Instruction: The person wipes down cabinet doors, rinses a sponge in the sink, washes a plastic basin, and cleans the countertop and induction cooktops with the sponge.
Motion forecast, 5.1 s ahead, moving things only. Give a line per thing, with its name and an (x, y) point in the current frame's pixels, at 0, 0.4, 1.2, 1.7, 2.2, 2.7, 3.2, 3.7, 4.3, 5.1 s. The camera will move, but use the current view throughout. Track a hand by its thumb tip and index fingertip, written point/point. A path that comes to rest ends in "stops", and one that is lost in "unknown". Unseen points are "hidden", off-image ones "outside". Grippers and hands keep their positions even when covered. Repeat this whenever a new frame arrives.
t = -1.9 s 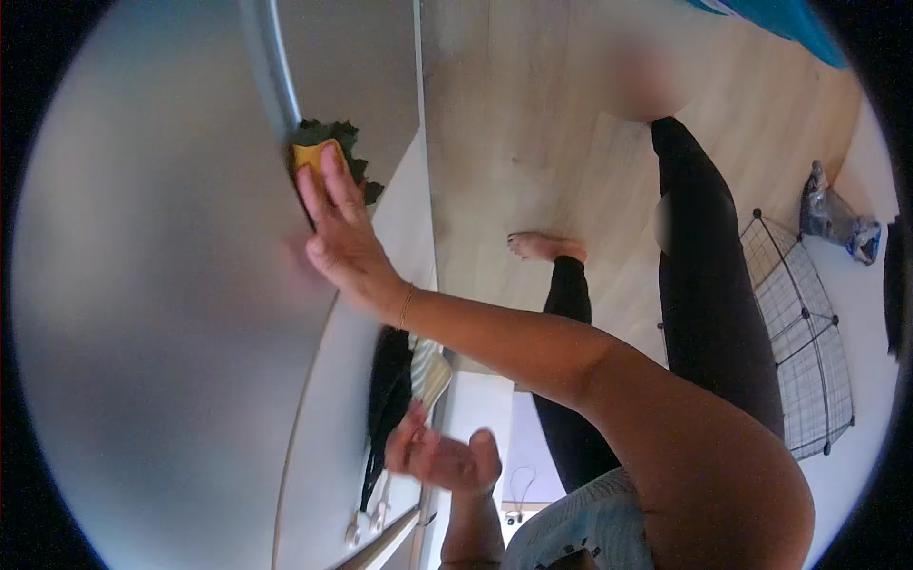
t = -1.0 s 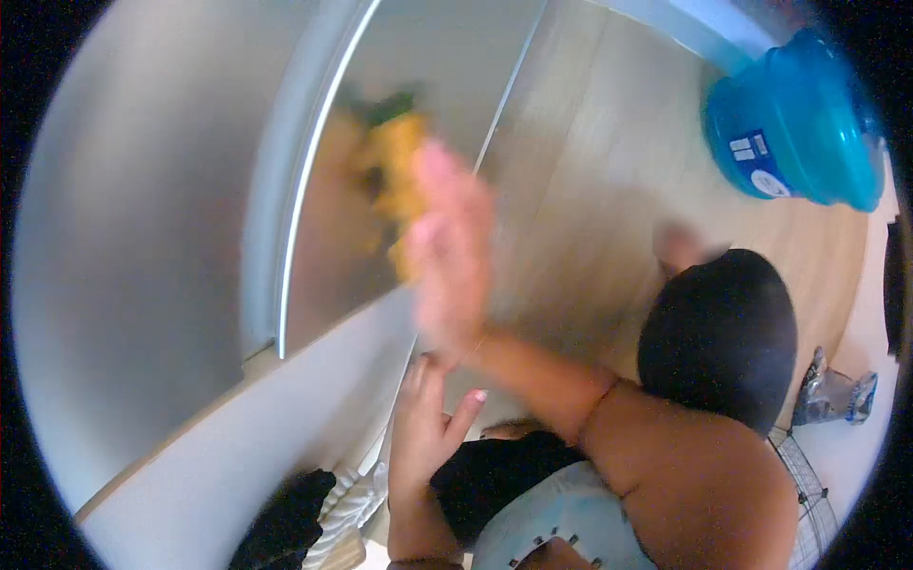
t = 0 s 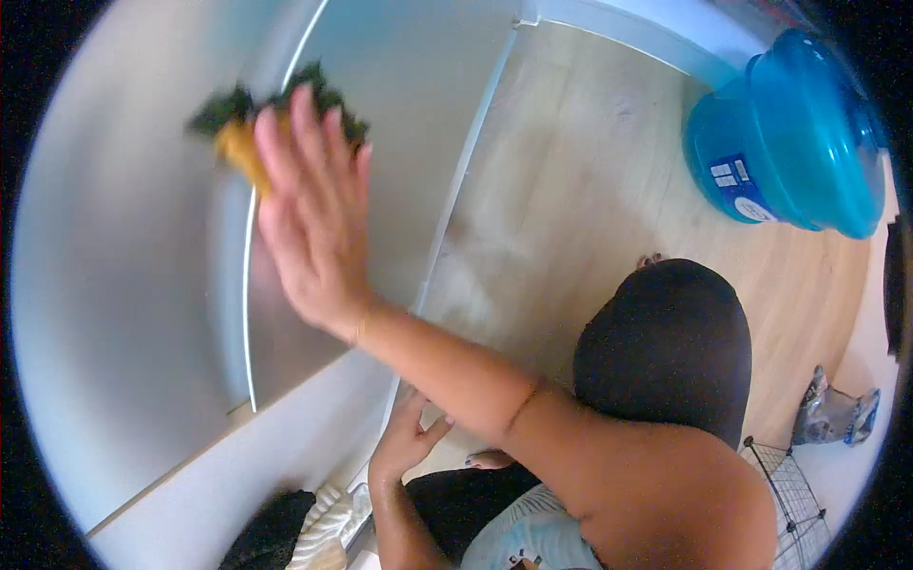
yellow and green sponge cloth: (271, 135) (445, 203) (453, 37) (385, 9) (497, 40) outside (504, 32) outside (518, 16) (509, 168)
left hand: (448, 416)/(438, 382) (457, 415)/(449, 376) (457, 402)/(448, 368) (469, 387)/(464, 358) (476, 384)/(467, 358) (488, 370)/(481, 345) (487, 361)/(482, 335) (487, 362)/(482, 339) (494, 369)/(486, 338) (510, 265)/(494, 245)
right hand: (262, 202)/(273, 114) (465, 174)/(450, 169) (466, 43)/(467, 26) (359, 50)/(384, 6) (515, 22)/(508, 20) outside (514, 17)/(509, 18) outside (528, 5)/(515, 14) (540, 124)/(499, 138)

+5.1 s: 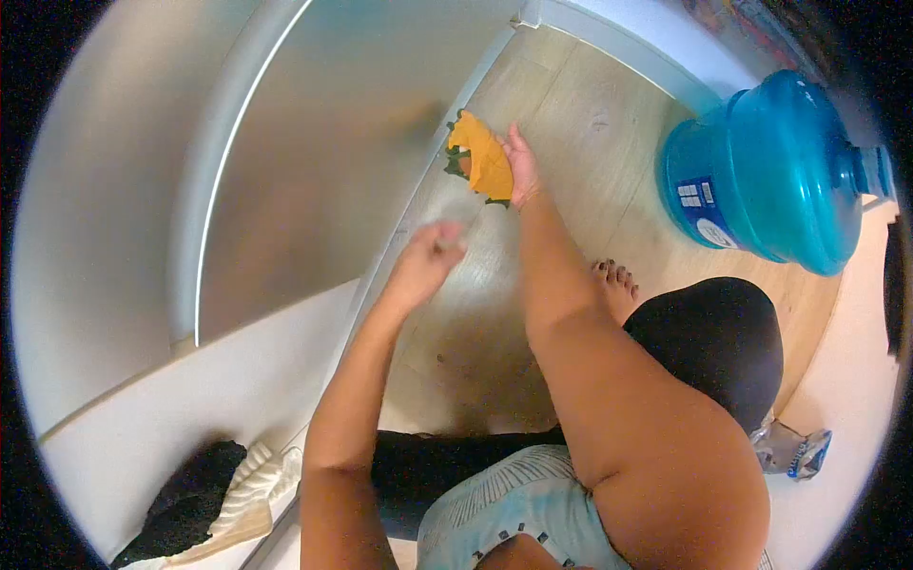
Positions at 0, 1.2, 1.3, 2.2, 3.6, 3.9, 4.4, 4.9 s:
yellow and green sponge cloth: (479, 157) (512, 19) (497, 36) (451, 204) (201, 300) (300, 379) (166, 340) hidden
left hand: (463, 245)/(451, 225) (459, 353)/(456, 325) (454, 367)/(455, 337) (401, 395)/(393, 362) (409, 373)/(396, 343) (417, 381)/(407, 349) (414, 374)/(404, 341) (420, 368)/(411, 335)
right hand: (516, 120)/(475, 127) (514, 6)/(505, 8) (498, 28)/(485, 27) (454, 204)/(455, 201) (225, 279)/(184, 286) (301, 350)/(280, 377) (217, 348)/(169, 390) unknown

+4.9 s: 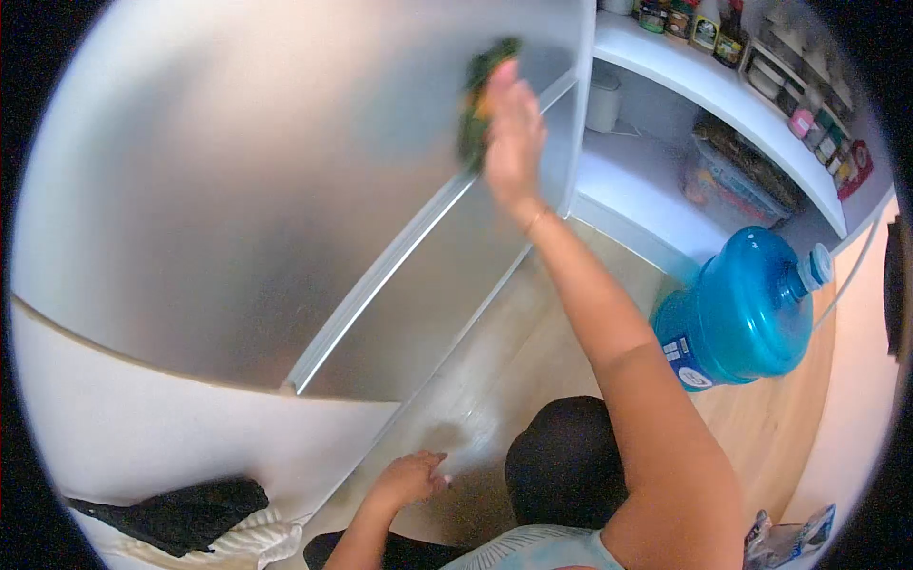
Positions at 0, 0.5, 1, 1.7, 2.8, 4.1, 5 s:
yellow and green sponge cloth: (484, 103) (540, 62) (264, 248) (566, 17) outside (571, 80) (299, 400)
left hand: (448, 474)/(443, 450) (456, 469)/(448, 447) (452, 459)/(448, 436) (450, 464)/(441, 443) (443, 451)/(442, 432) (432, 453)/(426, 431) (438, 454)/(432, 427)
right hand: (487, 126)/(490, 78) (530, 68)/(542, 42) (268, 302)/(210, 290) (571, 14)/outside unknown

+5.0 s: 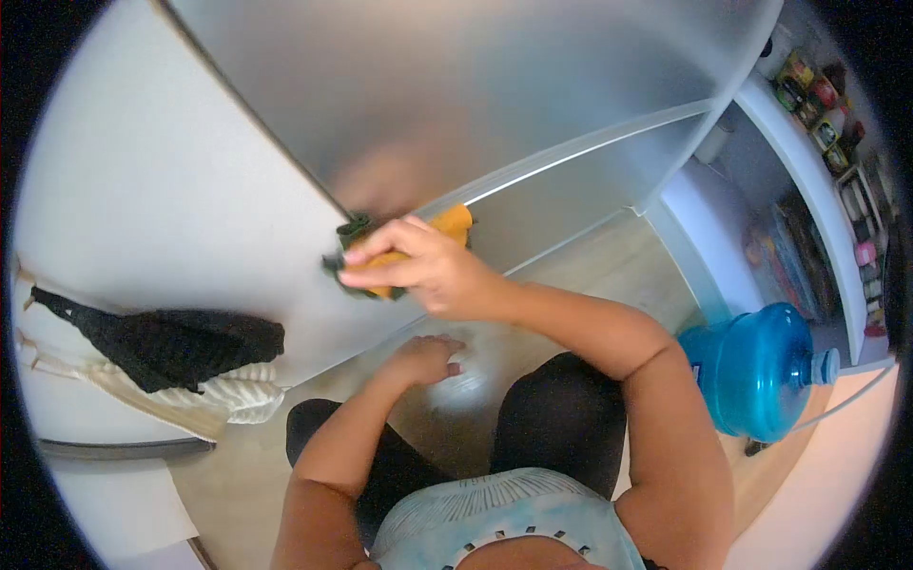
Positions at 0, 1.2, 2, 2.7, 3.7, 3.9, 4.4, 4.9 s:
yellow and green sponge cloth: (392, 254) (776, 52) (359, 174) (229, 186) (432, 238) (426, 262) (528, 279) (612, 243)
left hand: (457, 369)/(459, 343) (482, 310)/(495, 305) (505, 355)/(509, 342) (487, 399)/(484, 373) (478, 396)/(477, 373) (478, 393)/(476, 373) (464, 394)/(469, 370) (480, 379)/(482, 360)
right hand: (395, 267)/(356, 263) (788, 56)/(799, 45) (382, 184)/(343, 158) (262, 171)/(229, 158) (440, 269)/(408, 270) (437, 288)/(408, 295) (530, 296)/(525, 290) (600, 256)/(598, 250)

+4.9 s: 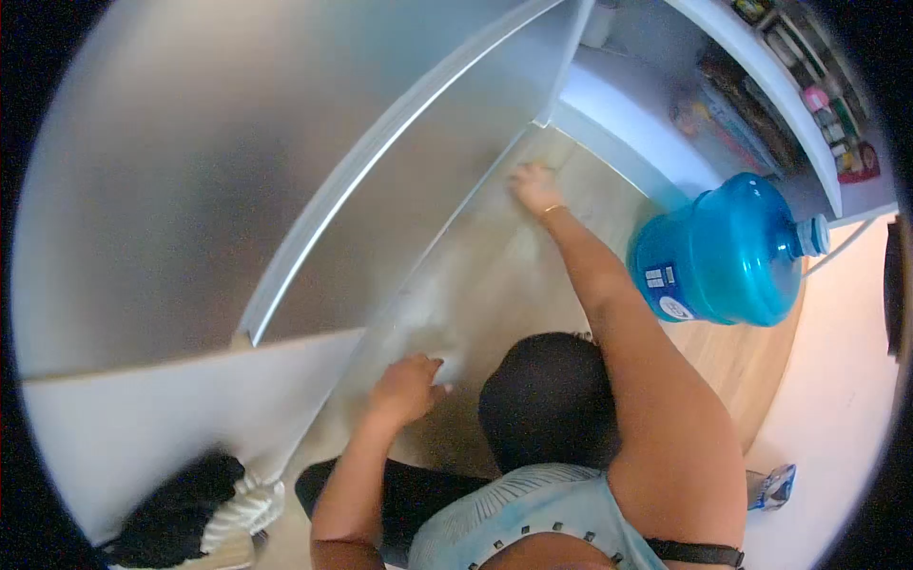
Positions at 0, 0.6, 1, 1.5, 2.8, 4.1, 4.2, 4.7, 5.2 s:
yellow and green sponge cloth: (525, 171) (589, 246) hidden hidden hidden hidden hidden hidden hidden
left hand: (444, 384)/(438, 362) (533, 491)/(503, 426) unknown
right hand: (517, 189)/(513, 184) (613, 194)/(606, 188) unknown

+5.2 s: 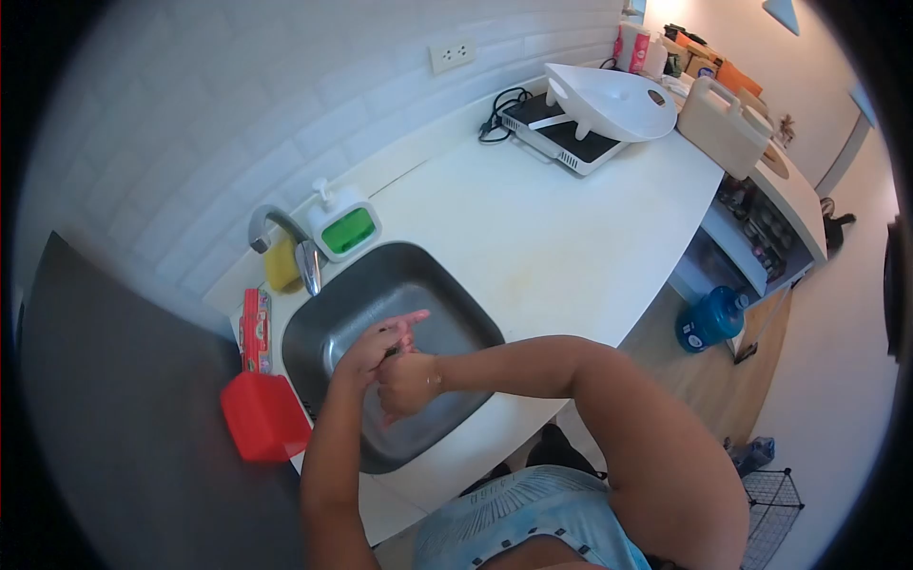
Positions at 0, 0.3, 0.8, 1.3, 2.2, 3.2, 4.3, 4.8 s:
yellow and green sponge cloth: (392, 352) (395, 347) (398, 339) (367, 364) hidden (413, 366) (455, 349) hidden
left hand: (406, 320)/(422, 312) (430, 330)/(436, 343) (382, 305)/(374, 300) (349, 346)/(339, 335) (427, 348)/(431, 359) (376, 359)/(385, 357) (376, 360)/(362, 350) unknown
right hand: (394, 421)/(399, 397) (401, 422)/(405, 407) (412, 391)/(412, 376) (361, 298)/(356, 321) (398, 441)/(414, 426) (420, 340)/(420, 347) (439, 334)/(437, 336) unknown

